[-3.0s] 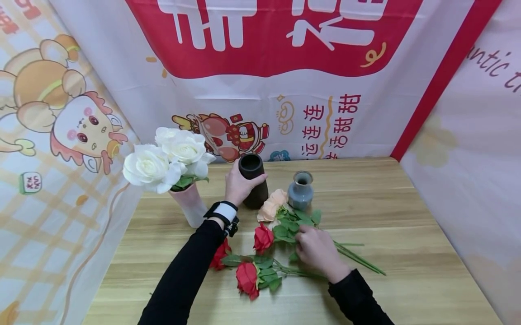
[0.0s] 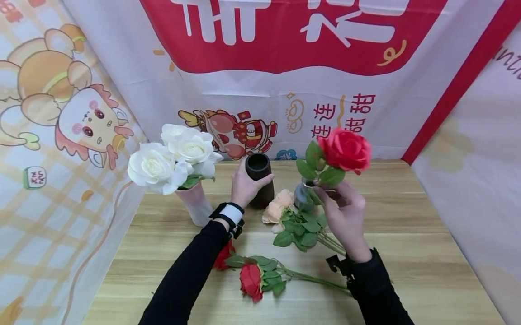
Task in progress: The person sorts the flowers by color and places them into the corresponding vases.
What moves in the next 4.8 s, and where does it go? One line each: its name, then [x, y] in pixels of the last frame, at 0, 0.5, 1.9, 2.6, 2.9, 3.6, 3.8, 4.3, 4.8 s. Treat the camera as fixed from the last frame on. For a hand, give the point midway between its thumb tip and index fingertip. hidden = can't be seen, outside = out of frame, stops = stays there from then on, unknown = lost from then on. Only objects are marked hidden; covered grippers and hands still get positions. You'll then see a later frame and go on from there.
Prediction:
red rose: [345, 152] [383, 130] [349, 129] [340, 126] [334, 119] [283, 123] [275, 116] [253, 117] [245, 133]
right hand: [313, 186] [329, 165] [299, 143] [292, 141] [288, 140] [261, 154] [260, 150] [253, 152] [250, 161]

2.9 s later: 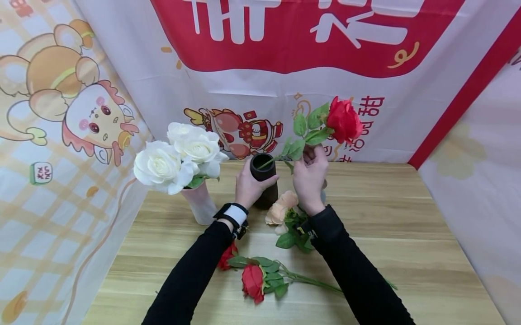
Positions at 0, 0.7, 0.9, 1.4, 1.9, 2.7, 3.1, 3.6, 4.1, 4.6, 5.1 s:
red rose: [343, 121] [290, 124] [282, 117] [259, 117] [251, 134] [248, 147] stops
right hand: [295, 142] [267, 155] [266, 151] [259, 153] [256, 161] [277, 180] [284, 211] [293, 243] [289, 271] [295, 280] [295, 272]

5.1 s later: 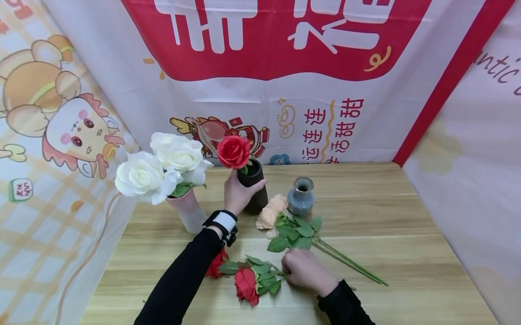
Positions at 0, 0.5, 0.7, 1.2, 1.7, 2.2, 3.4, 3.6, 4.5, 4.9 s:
red rose: [247, 285] [247, 285] [247, 285] [247, 286] [251, 284] [256, 271] [266, 233] [269, 227] [312, 192] [346, 159]
right hand: [286, 274] [285, 273] [284, 273] [285, 273] [290, 267] [296, 259] [304, 236] [303, 233] [309, 207] [309, 188]

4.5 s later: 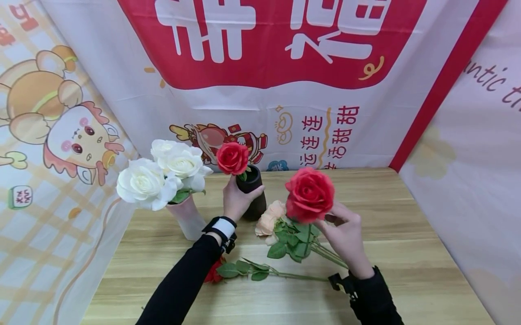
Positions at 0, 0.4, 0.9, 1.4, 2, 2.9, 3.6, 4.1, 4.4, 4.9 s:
red rose: [309, 196] [342, 164] [369, 131] [372, 119] [330, 132] [252, 121] [243, 127] [240, 138] stops
right hand: [307, 211] [307, 192] [306, 161] [306, 139] [282, 140] [252, 160] [250, 166] [247, 170] [252, 170] [265, 182]

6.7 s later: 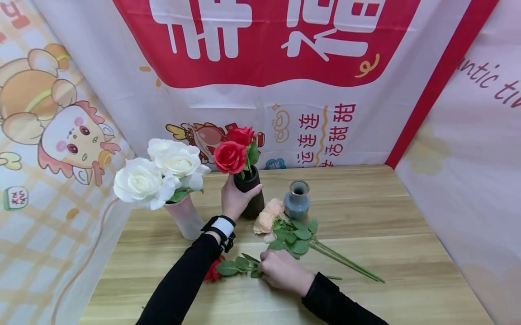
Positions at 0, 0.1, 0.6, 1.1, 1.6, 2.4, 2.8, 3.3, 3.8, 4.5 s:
red rose: [213, 271] [213, 271] [214, 269] [216, 270] [215, 273] [242, 267] [245, 248] [254, 211] [266, 184] [325, 145]
right hand: [260, 274] [260, 271] [267, 267] [268, 265] [271, 266] [300, 251] [302, 236] [304, 224] [307, 211] [308, 193]

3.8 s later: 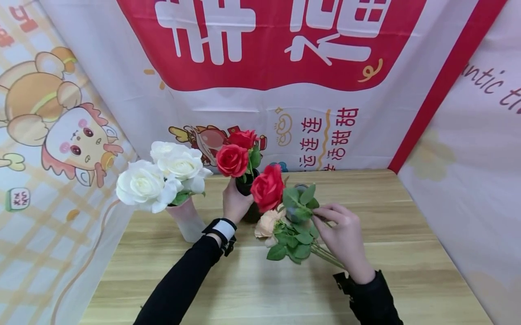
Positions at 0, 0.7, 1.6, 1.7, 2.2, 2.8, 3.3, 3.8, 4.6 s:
red rose: [268, 188] [327, 150] [364, 105] [369, 102] [400, 100] [393, 108] [338, 111] [280, 126] [255, 132]
right hand: [309, 215] [311, 198] [305, 169] [306, 165] [315, 147] [303, 143] [271, 154] [250, 171] [247, 177]

